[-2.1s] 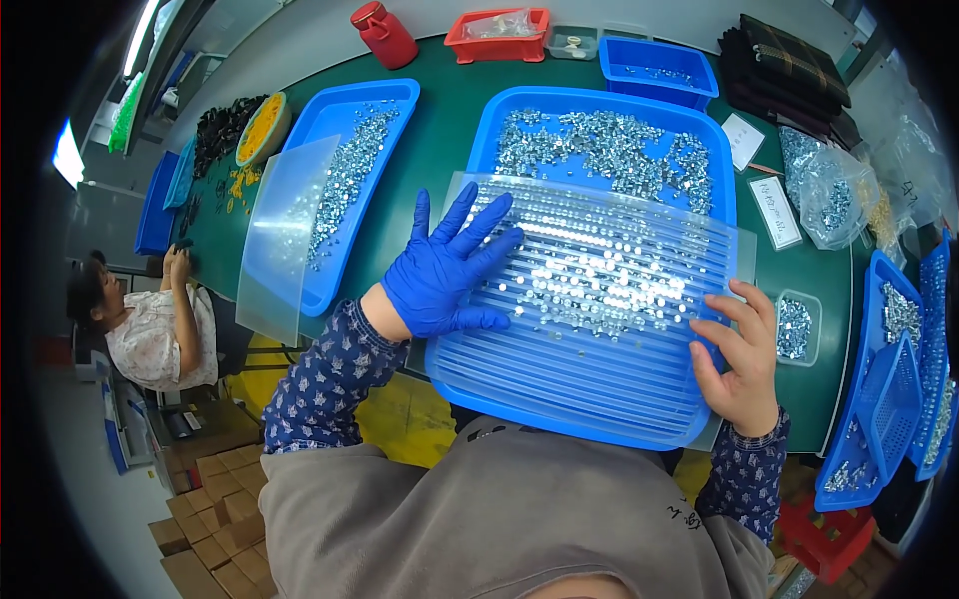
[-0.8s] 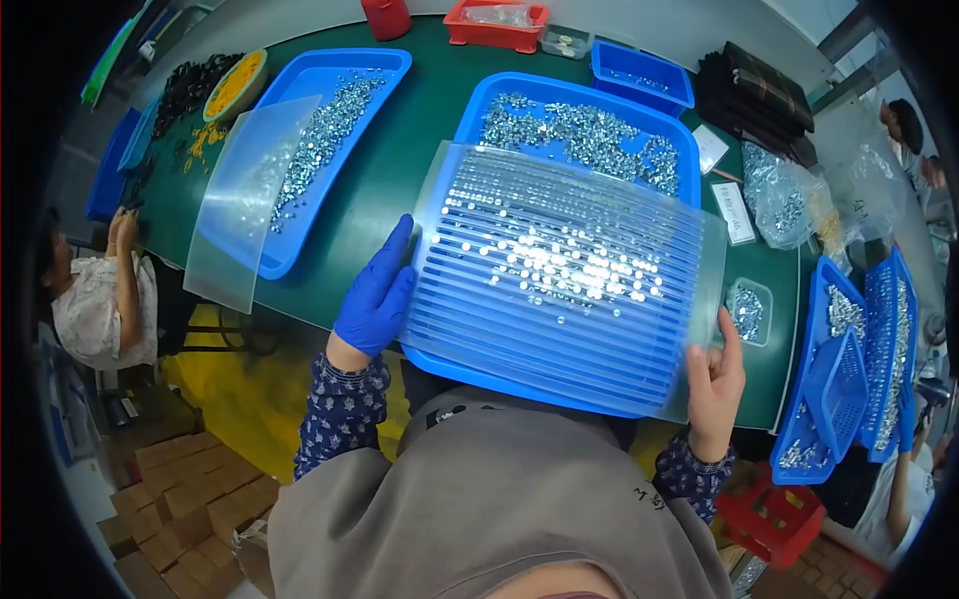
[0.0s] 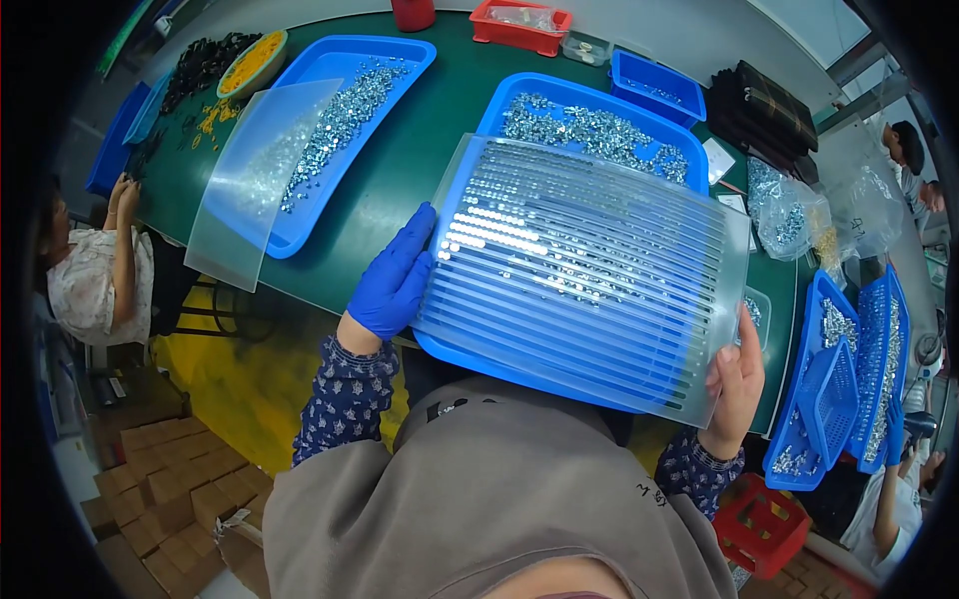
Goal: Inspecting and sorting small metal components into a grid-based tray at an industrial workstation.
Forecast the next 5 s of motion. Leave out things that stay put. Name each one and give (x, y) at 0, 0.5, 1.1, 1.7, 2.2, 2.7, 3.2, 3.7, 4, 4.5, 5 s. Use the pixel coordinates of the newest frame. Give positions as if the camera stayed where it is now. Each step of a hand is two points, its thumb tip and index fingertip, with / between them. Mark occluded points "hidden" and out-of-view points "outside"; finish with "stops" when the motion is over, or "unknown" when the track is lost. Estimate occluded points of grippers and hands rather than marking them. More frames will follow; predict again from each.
translucent grooved sorting tray: (578, 270) (575, 294) (563, 304) (574, 300) (576, 300) (574, 267) (578, 263) (578, 261) (577, 263) (583, 262) (585, 260)
left hand: (427, 258)/(431, 212) (418, 298)/(428, 245) (535, 155)/(538, 112) (592, 201)/(630, 143) (621, 169)/(618, 158) (637, 203)/(636, 192) (622, 269)/(648, 234) (585, 317)/(653, 259) (561, 356)/(644, 296) (583, 324)/(657, 263) (635, 324)/(684, 257)
right hand: (722, 347)/(740, 307) (683, 369)/(703, 337) (672, 377)/(697, 343) (673, 380)/(701, 341) (673, 382)/(701, 343) (680, 335)/(704, 311) stops

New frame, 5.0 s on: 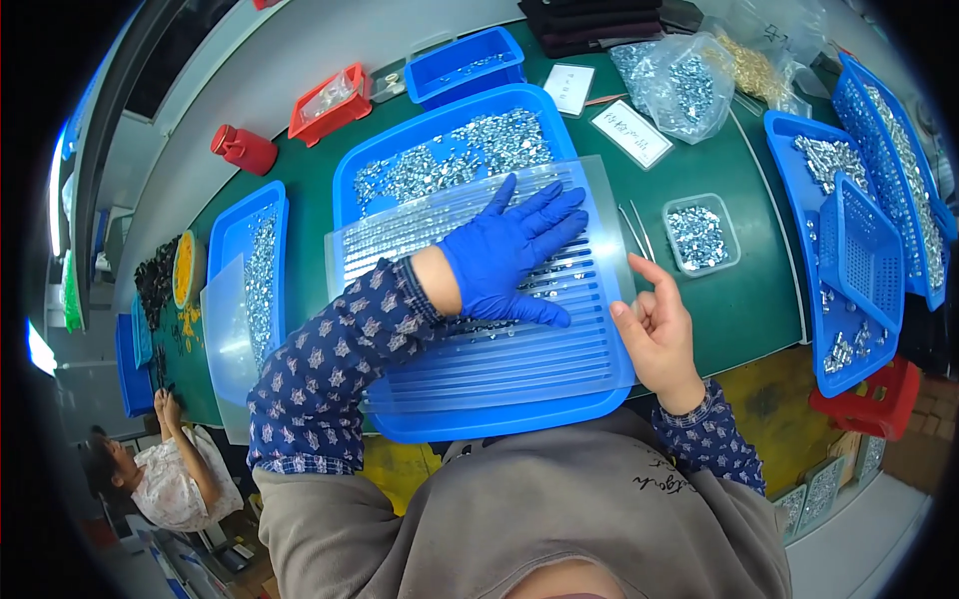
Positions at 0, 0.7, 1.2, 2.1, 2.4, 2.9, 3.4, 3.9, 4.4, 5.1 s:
left hand: (558, 322)/(579, 218) (543, 331)/(540, 206) (510, 359)/(536, 255) (522, 295)/(541, 196) (495, 259)/(515, 194) (524, 289)/(534, 195) (383, 294)/(372, 213) (340, 349)/(325, 321) (356, 348)/(344, 320) (360, 357)/(341, 327)

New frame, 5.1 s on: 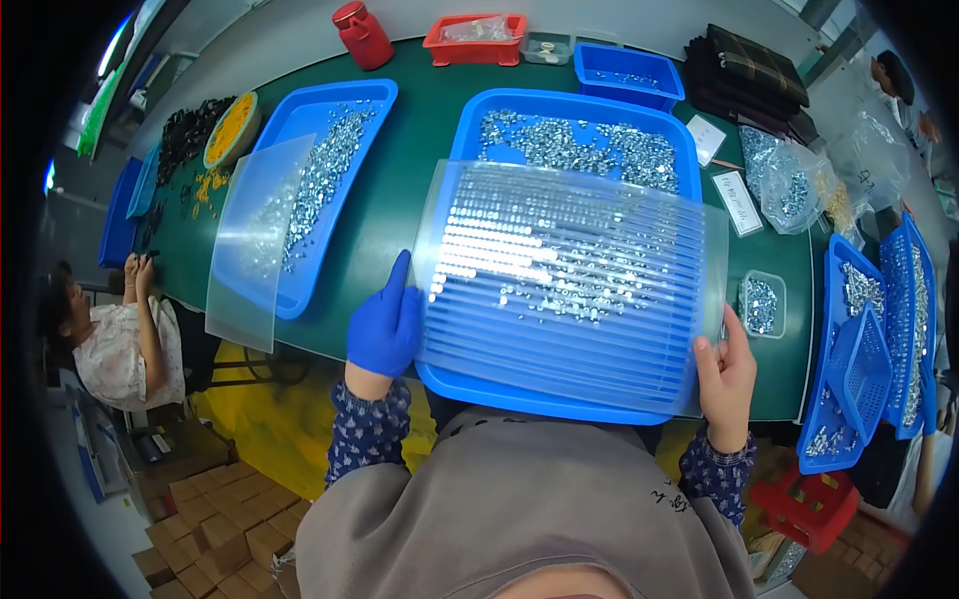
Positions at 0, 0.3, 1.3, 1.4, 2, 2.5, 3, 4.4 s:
translucent grooved sorting tray: (566, 282) (568, 313) (563, 285) stops
left hand: (414, 290)/(405, 251) (409, 340)/(402, 286) (567, 149)/(563, 136) (567, 143)/(563, 131) (559, 348)/(593, 302) (523, 413)/(602, 341) (536, 405)/(619, 326) (486, 260)/(497, 172)
right hand: (700, 339)/(723, 305) (689, 365)/(715, 329) (677, 337)/(704, 305) (678, 335)/(705, 304) (686, 330)/(708, 299) stops

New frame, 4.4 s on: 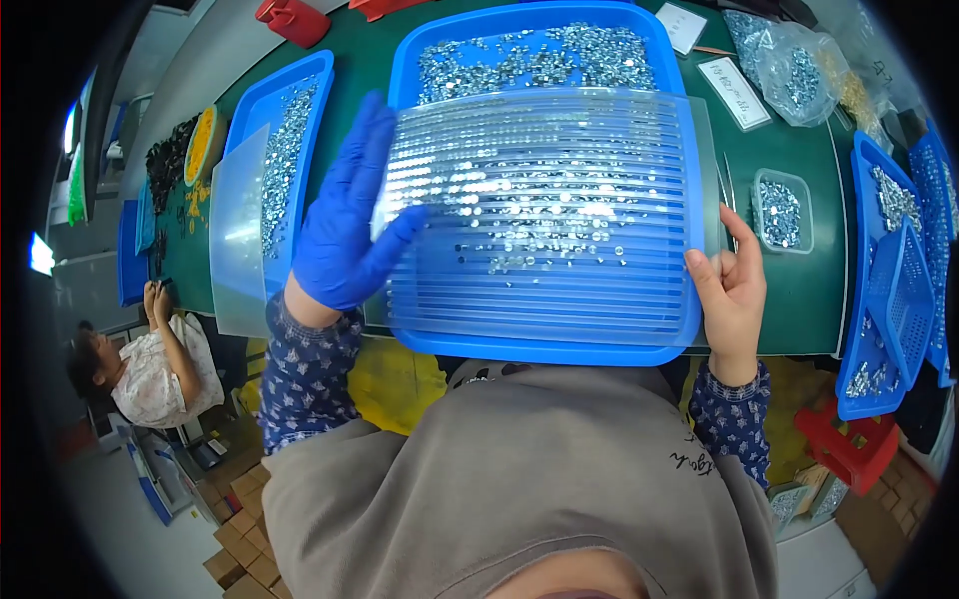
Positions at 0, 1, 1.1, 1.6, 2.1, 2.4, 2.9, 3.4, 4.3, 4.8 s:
translucent grooved sorting tray: (541, 213) (531, 218) (533, 214) (538, 227) (530, 105) (539, 86) (527, 89) (523, 88) (529, 83) (530, 82)
left hand: (422, 207)/(400, 112) (383, 252)/(368, 216) (385, 251)/(371, 215) (381, 268)/(367, 229) (382, 127)/(371, 93) (395, 106)/(372, 71) (593, 268)/(626, 199) (585, 256)/(584, 235) (585, 123)/(592, 44) (572, 156)/(602, 66)
right hand: (693, 254)/(719, 212) (749, 258)/(776, 190) (742, 255)/(772, 193) (703, 293)/(733, 250) (687, 134)/(713, 112) (686, 106)/(713, 91) (680, 110)/(701, 96) (678, 106)/(701, 93) (674, 113)/(699, 98) (675, 116)/(698, 98)

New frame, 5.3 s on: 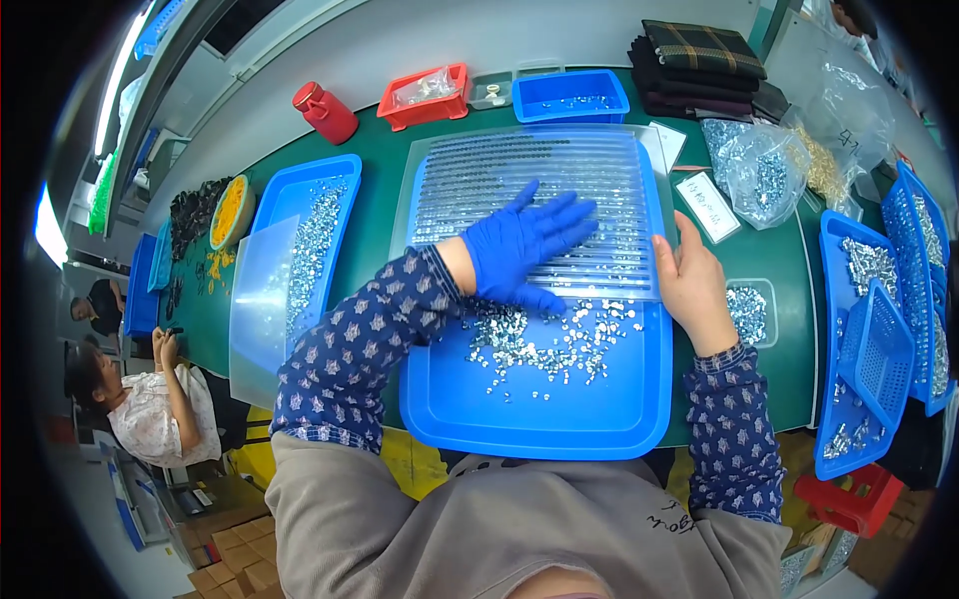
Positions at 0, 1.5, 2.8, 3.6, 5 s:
right hand: (658, 238)/(677, 215) (660, 242)/(680, 219) (702, 215)/(691, 188) (666, 246)/(691, 222) (638, 150)/(631, 178)

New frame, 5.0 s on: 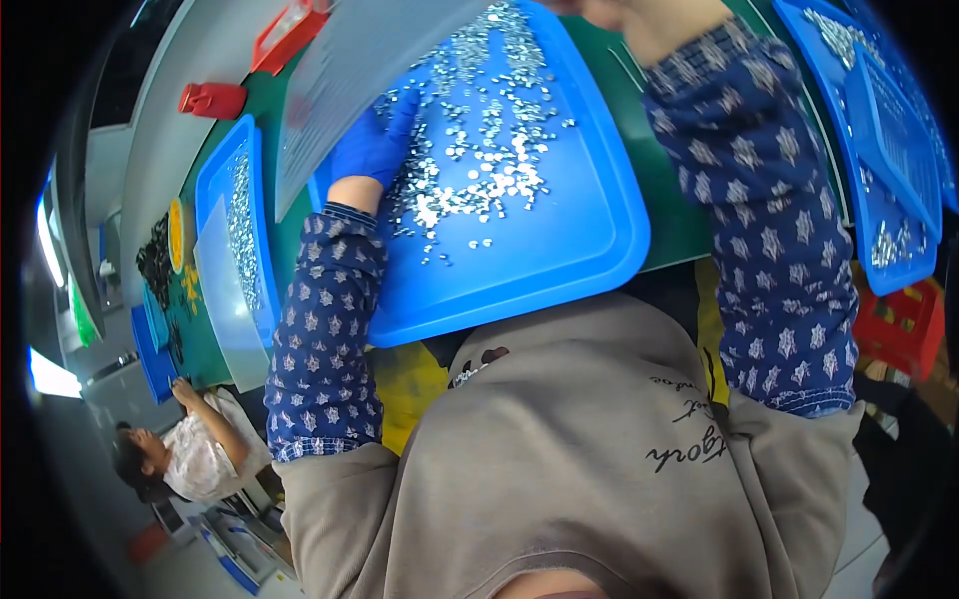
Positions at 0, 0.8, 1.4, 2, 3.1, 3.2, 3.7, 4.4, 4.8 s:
translucent grooved sorting tray: (367, 60) (384, 36) (377, 51) (395, 64) (399, 59) stops
left hand: (428, 102)/(376, 79) (544, 11)/(554, 7) (507, 239)/(471, 133) (566, 204)/(575, 158) (504, 125)/(486, 45) (518, 173)/(521, 65) (500, 209)/(528, 88) (530, 203)/(552, 78) (508, 206)/(523, 73)
right hand: outside outside outside (551, 37)/(566, 24) (561, 38)/(586, 13) (565, 37)/(589, 15) (564, 37)/(586, 13) (565, 40)/(585, 16) (584, 21)/(593, 17)

